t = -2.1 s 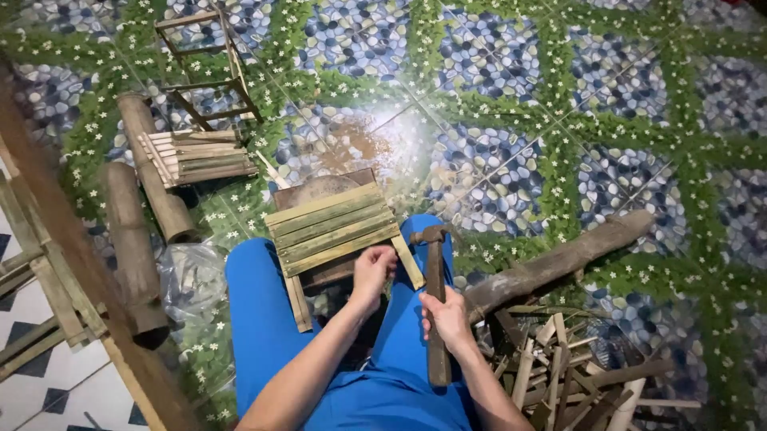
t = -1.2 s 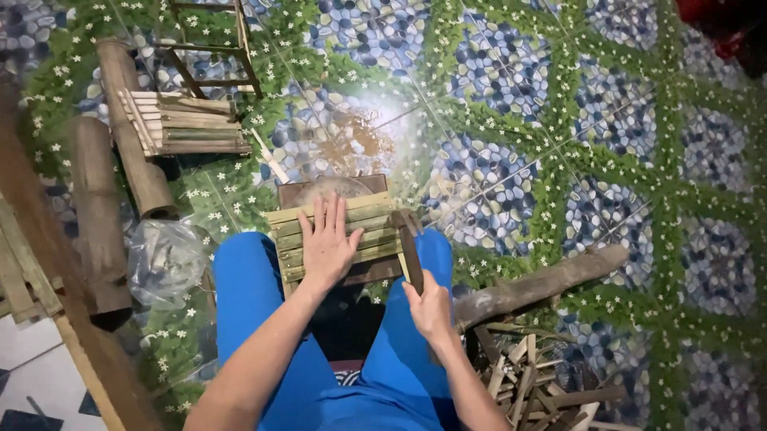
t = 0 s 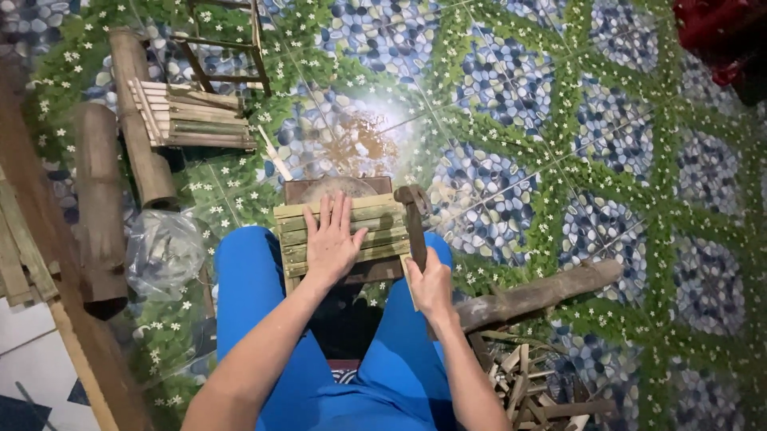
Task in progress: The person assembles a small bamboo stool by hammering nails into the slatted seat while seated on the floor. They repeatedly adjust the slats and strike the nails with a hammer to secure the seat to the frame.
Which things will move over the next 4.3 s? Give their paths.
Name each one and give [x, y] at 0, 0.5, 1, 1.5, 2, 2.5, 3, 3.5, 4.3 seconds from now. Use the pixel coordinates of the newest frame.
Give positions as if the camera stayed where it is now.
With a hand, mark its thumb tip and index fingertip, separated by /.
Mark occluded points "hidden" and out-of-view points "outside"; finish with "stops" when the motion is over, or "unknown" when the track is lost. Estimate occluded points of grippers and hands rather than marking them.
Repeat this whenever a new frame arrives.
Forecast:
claw hammer with wooden handle: [418, 248] [412, 241] [417, 260] [424, 266] [424, 275] [426, 283] stops
left hand: [370, 230]/[348, 200] [370, 228]/[349, 198] [369, 229]/[350, 198] [369, 229]/[349, 199] [369, 230]/[348, 199] [370, 229]/[349, 198] [369, 228]/[348, 197] [370, 229]/[349, 198] [401, 232]/[399, 201]
right hand: [410, 260]/[413, 260] [405, 253]/[408, 250] [411, 275]/[417, 272] [416, 281]/[419, 282] [419, 288]/[420, 293] [420, 298]/[423, 301] [421, 297]/[422, 299] [427, 302]/[430, 301] [420, 300]/[428, 302]

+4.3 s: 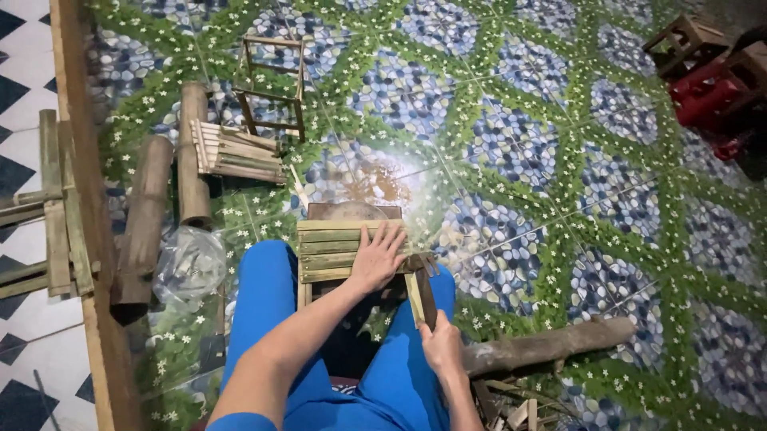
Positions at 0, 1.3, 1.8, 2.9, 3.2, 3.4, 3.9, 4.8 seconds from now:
claw hammer with wooden handle: [429, 308] [430, 308] [430, 309] [433, 305] [413, 286] [411, 281] [411, 261] [382, 266]
left hand: [407, 257]/[407, 229] [409, 249]/[398, 219] [409, 249]/[400, 219] [366, 250]/[349, 219] [367, 249]/[348, 222] [367, 249]/[348, 222] [366, 248]/[347, 221] [301, 232]/[285, 227]
right hand: [421, 322]/[429, 326] [421, 323]/[431, 325] [421, 323]/[430, 325] [423, 316]/[435, 307] [403, 300]/[408, 306] [402, 287]/[406, 291] [402, 272]/[408, 271] [373, 281]/[382, 278]

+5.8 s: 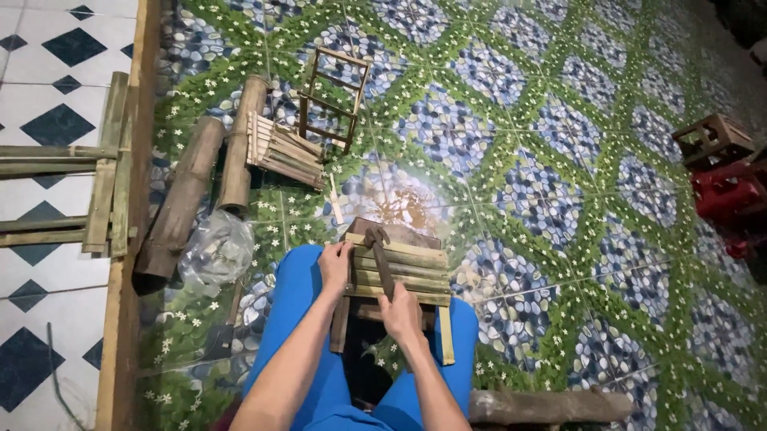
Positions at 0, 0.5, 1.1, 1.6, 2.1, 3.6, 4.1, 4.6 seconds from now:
claw hammer with wooden handle: [387, 283] [383, 281] [381, 293] [388, 301] [384, 304] [377, 284] [378, 273] [377, 271]
left hand: [352, 242]/[351, 247] [350, 241]/[350, 243] [345, 244]/[348, 246] [351, 254]/[348, 256] [346, 263]/[348, 259] [354, 256]/[352, 250] [360, 254]/[349, 240] [361, 252]/[352, 237]
right hand: [380, 296]/[390, 292] [377, 298]/[385, 292] [375, 309]/[383, 314] [382, 319]/[388, 318] [380, 322]/[384, 321] [371, 299]/[384, 290] [374, 289]/[381, 290] [372, 280]/[378, 288]

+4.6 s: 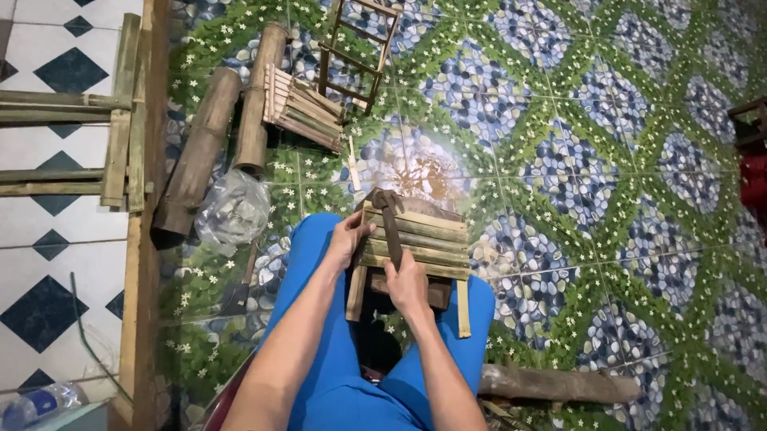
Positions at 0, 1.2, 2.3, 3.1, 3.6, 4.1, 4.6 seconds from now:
claw hammer with wooden handle: [394, 247] [414, 285] [415, 305] [414, 308] [408, 312] [410, 293] [404, 258]
left hand: [378, 225]/[369, 208] [372, 212]/[375, 217] [369, 212]/[356, 222] [371, 208]/[353, 221] [373, 210]/[359, 219] [369, 208]/[352, 225] [371, 212]/[372, 221]
right hand: [388, 256]/[394, 265] [403, 291]/[407, 302] [402, 307]/[405, 315] [400, 312]/[402, 318] [394, 319]/[397, 328] [398, 301]/[400, 301] [396, 266]/[402, 273]

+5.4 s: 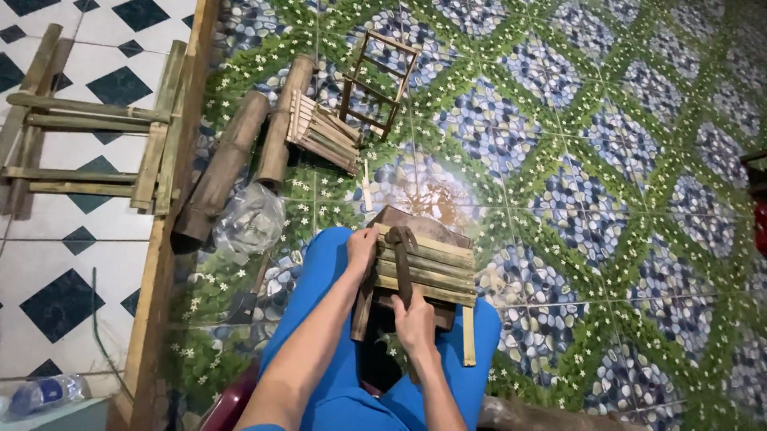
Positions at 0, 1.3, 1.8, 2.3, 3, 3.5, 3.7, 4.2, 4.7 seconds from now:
claw hammer with wooden handle: [405, 286] [410, 274] [425, 279] [434, 280] [441, 283] [445, 284] [446, 283] [451, 286] [462, 292]
left hand: [376, 231]/[378, 238] [378, 228]/[380, 238] [378, 230]/[380, 242] [377, 231]/[380, 240] [377, 230]/[380, 241] [377, 230]/[379, 241] [378, 229]/[379, 241] [376, 227]/[379, 237] [440, 251]/[440, 231]
right hand: [395, 295]/[402, 301] [400, 282]/[405, 284] [418, 282]/[418, 284] [424, 287]/[428, 292] [430, 288]/[433, 294] [435, 289]/[438, 295] [439, 290]/[438, 296] [442, 289]/[444, 294] [454, 295]/[457, 297]

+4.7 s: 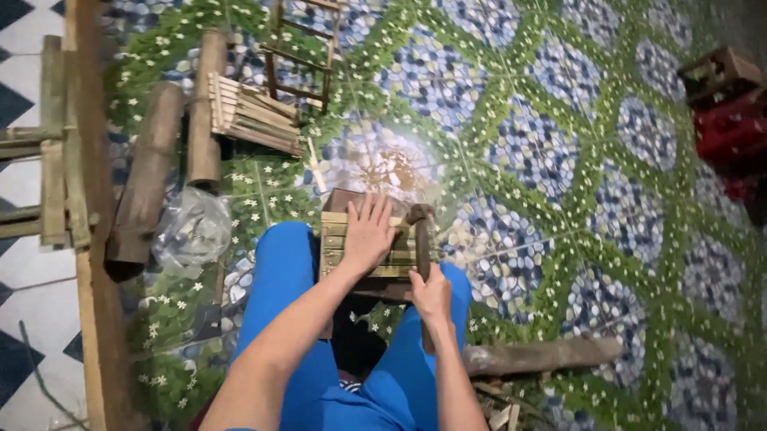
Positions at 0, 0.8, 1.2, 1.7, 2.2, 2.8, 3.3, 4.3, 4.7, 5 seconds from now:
claw hammer with wooden handle: [423, 265] [446, 264] [446, 268] [441, 277] [440, 287] [431, 295] stops
left hand: [393, 227]/[390, 205] [401, 230]/[391, 204] [402, 230]/[391, 204] [402, 230]/[391, 204] [401, 230]/[390, 203] [392, 223]/[385, 195] [325, 220]/[327, 228] [326, 221]/[328, 230] [326, 218]/[327, 235] [326, 219]/[322, 237]
right hand: [415, 269]/[418, 271] [438, 269]/[439, 270] [432, 275]/[438, 275] [432, 289]/[434, 288] [434, 299]/[436, 296] [420, 302]/[423, 313] [416, 304]/[419, 301] [417, 303]/[437, 285] [416, 302]/[427, 294] [415, 303]/[421, 305]

